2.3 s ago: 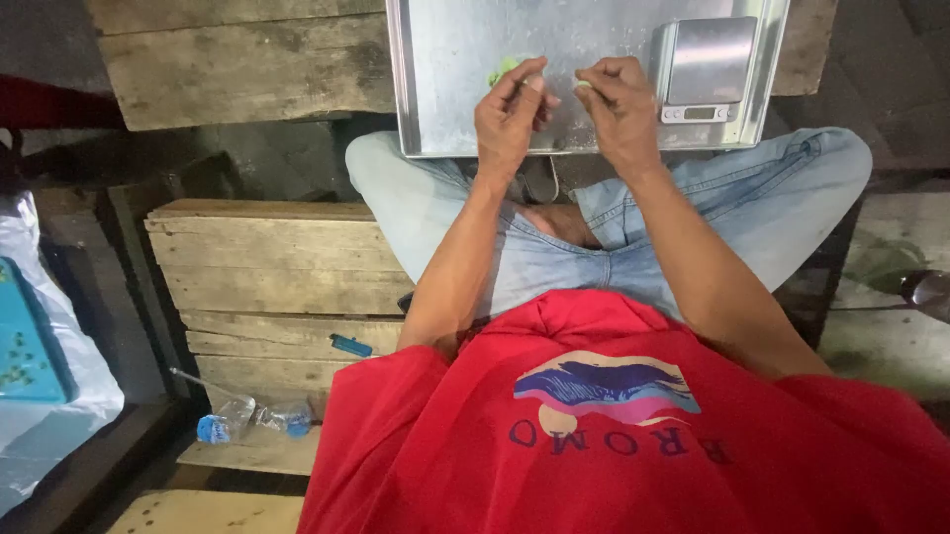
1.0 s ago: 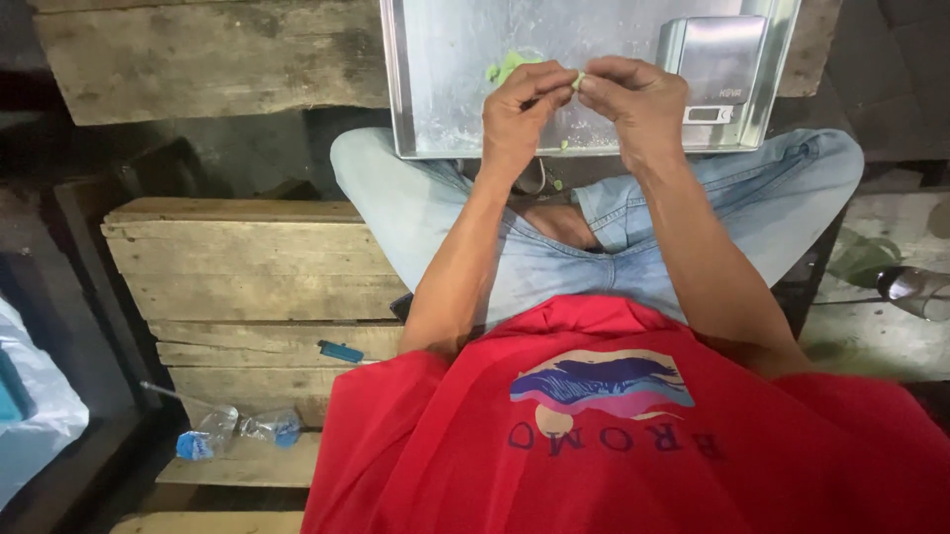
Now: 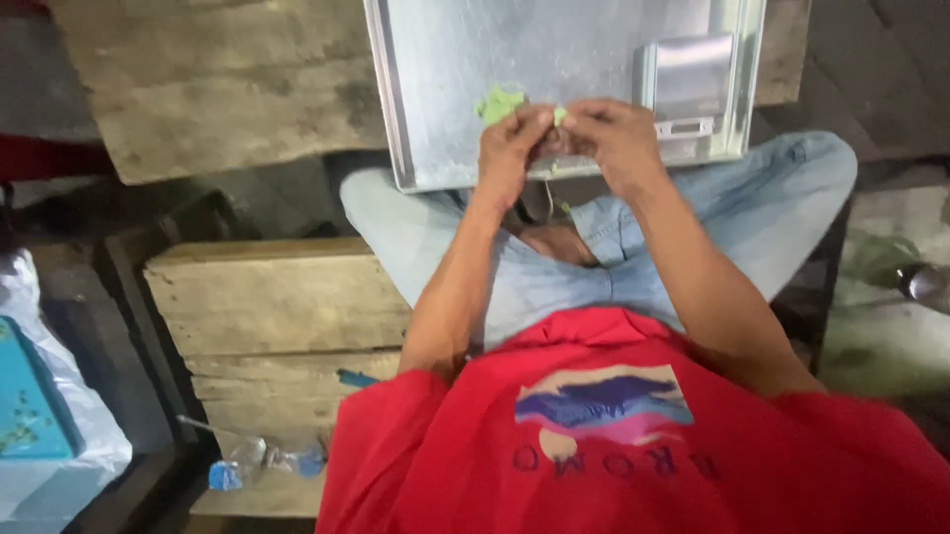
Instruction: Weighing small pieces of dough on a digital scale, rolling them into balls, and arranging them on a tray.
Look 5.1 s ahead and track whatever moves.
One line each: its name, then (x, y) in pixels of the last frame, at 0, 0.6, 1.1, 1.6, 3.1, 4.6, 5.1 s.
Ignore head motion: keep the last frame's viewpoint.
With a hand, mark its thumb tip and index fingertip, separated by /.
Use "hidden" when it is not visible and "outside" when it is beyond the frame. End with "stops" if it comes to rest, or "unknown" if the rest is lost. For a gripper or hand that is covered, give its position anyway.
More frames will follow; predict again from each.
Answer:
left hand: (548, 112)/(554, 107) (570, 207)/(553, 148) (554, 151)/(618, 104) (585, 171)/(594, 154) outside (506, 116)/(492, 108) (497, 123)/(500, 112)
right hand: (564, 115)/(565, 109) (564, 175)/(581, 72) (639, 165)/(634, 131) (591, 234)/(600, 141) (816, 118)/(845, 101) (813, 120)/(833, 105) (811, 123)/(820, 113)

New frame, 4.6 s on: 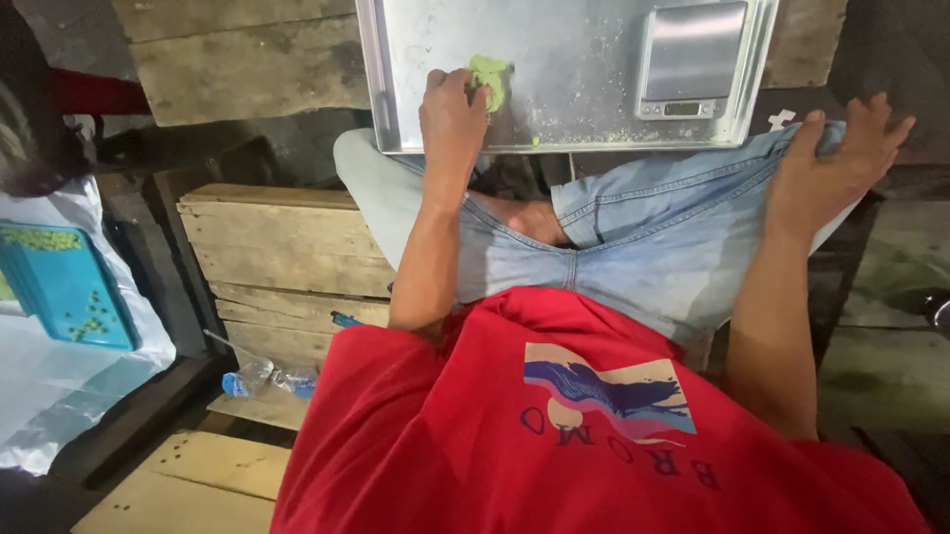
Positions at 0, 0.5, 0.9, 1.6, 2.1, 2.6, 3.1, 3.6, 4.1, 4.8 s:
large green dough lump: (488, 82) (486, 84) (488, 79) (502, 104) stops
small green dough piece: hidden hidden (471, 96) (447, 95) (674, 60) (620, 96) (570, 129) (567, 107) (566, 105) (558, 110)
left hand: (482, 90)/(470, 80) (470, 97)/(472, 86) (469, 95)/(468, 81) (456, 96)/(456, 79) (666, 66)/(672, 53) (635, 69)/(676, 44) (564, 128)/(567, 109) (556, 106)/(567, 96) (508, 97)/(510, 79) (550, 122)/(554, 100)
right hand: (823, 117)/(852, 100) (822, 119)/(838, 108) (821, 120)/(826, 113) (823, 122)/(822, 116) (820, 122)/(821, 115) (823, 124)/(837, 109) (576, 132)/(576, 113) (560, 109)/(571, 99) (568, 110)/(573, 102) (559, 111)/(564, 100)

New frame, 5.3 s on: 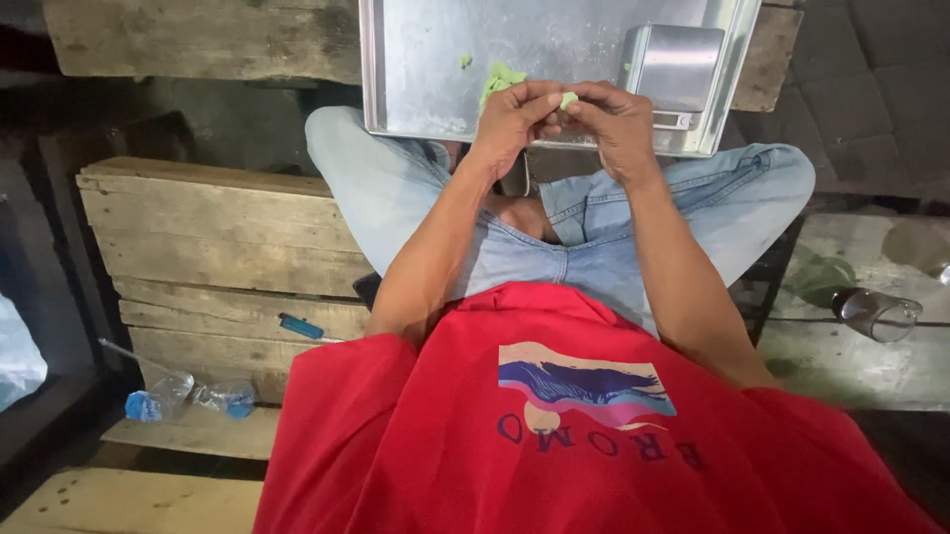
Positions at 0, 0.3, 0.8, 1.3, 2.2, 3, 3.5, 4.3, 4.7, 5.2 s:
small green dough piece: (568, 99) (571, 95) (575, 98) (569, 91) (571, 98) hidden hidden hidden (586, 90) (591, 86)
left hand: (557, 97)/(565, 93) (564, 100)/(569, 98) (566, 105)/(567, 93) (563, 97)/(564, 80) (559, 99)/(564, 98) (563, 101)/(562, 123) (568, 103)/(531, 129) (556, 85)/(565, 113) stops
right hand: (568, 104)/(570, 87) (570, 99)/(573, 96) (577, 95)/(580, 98) (568, 103)/(569, 94) (570, 101)/(575, 100) (553, 109)/(555, 85) (548, 113)/(546, 101) (583, 85)/(572, 86) (577, 92)/(576, 78) (579, 90)/(583, 72)

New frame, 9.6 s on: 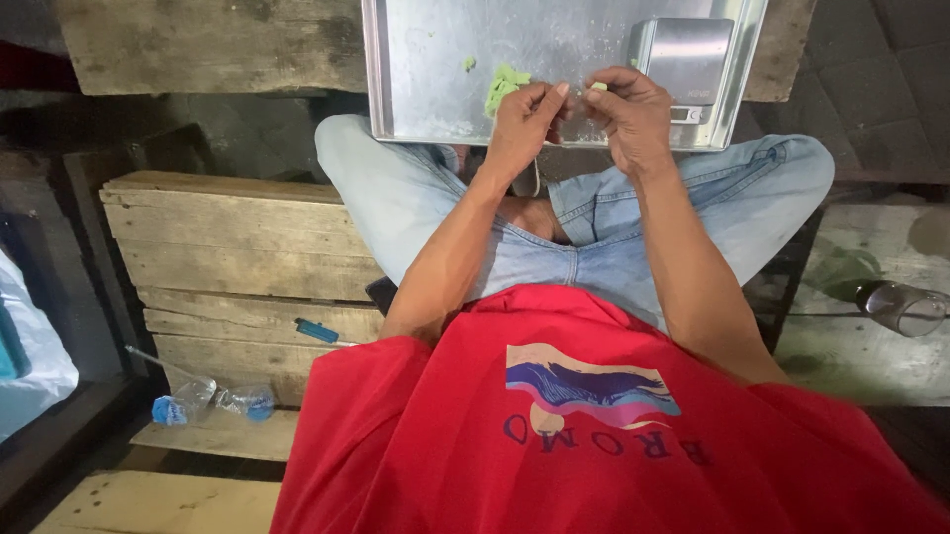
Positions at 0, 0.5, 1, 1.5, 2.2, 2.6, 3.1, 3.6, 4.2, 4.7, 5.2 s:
small green dough piece: (598, 88) (603, 83) (596, 71) outside hidden hidden hidden hidden hidden hidden hidden
left hand: (564, 87)/(572, 112) (565, 87)/(572, 112) (566, 83)/(564, 114) (563, 74)/(561, 108) (562, 76)/(567, 105) (563, 78)/(562, 109) (566, 80)/(565, 107) (567, 83)/(566, 110) (475, 69)/(488, 38) (506, 79)/(492, 59) (464, 49)/(469, 48)
right hand: (588, 89)/(595, 77) (591, 85)/(593, 70) (598, 65)/(598, 59) outside unknown

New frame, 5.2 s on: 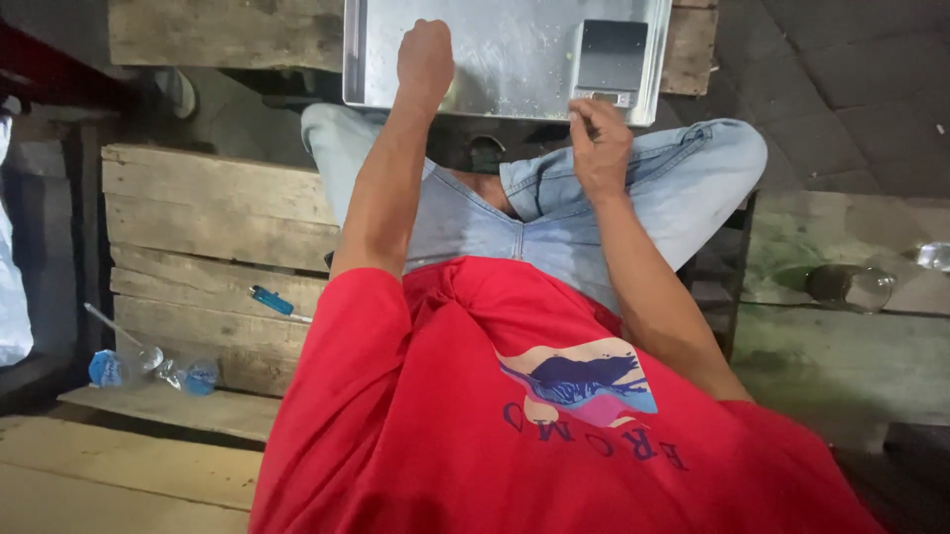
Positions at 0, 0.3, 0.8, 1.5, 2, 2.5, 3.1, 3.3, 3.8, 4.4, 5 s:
large green dough lump: (451, 85) (451, 85) (444, 81) (439, 102) stops
small green dough piece: hidden hidden hidden (496, 100) (539, 140) (556, 130) (546, 129) (542, 129) (539, 134) (536, 139) (534, 147)
left hand: (436, 53)/(440, 51) (433, 53)/(437, 44) (444, 98)/(437, 99) (483, 105)/(483, 104) (532, 138)/(533, 134) (517, 139)/(520, 133) (481, 97)/(489, 98) (460, 76)/(452, 84) (523, 139)/(528, 128) (530, 142)/(530, 131) (533, 146)/(535, 148)
right hand: (576, 115)/(569, 105) (584, 124)/(576, 114) (568, 129)/(562, 119) (551, 139)/(550, 124) (530, 146)/(534, 130) (552, 134)/(558, 121) (538, 139)/(538, 131) (538, 137)/(536, 133) (535, 136)/(531, 137) (533, 146)/(539, 135) (533, 156)/(539, 137)

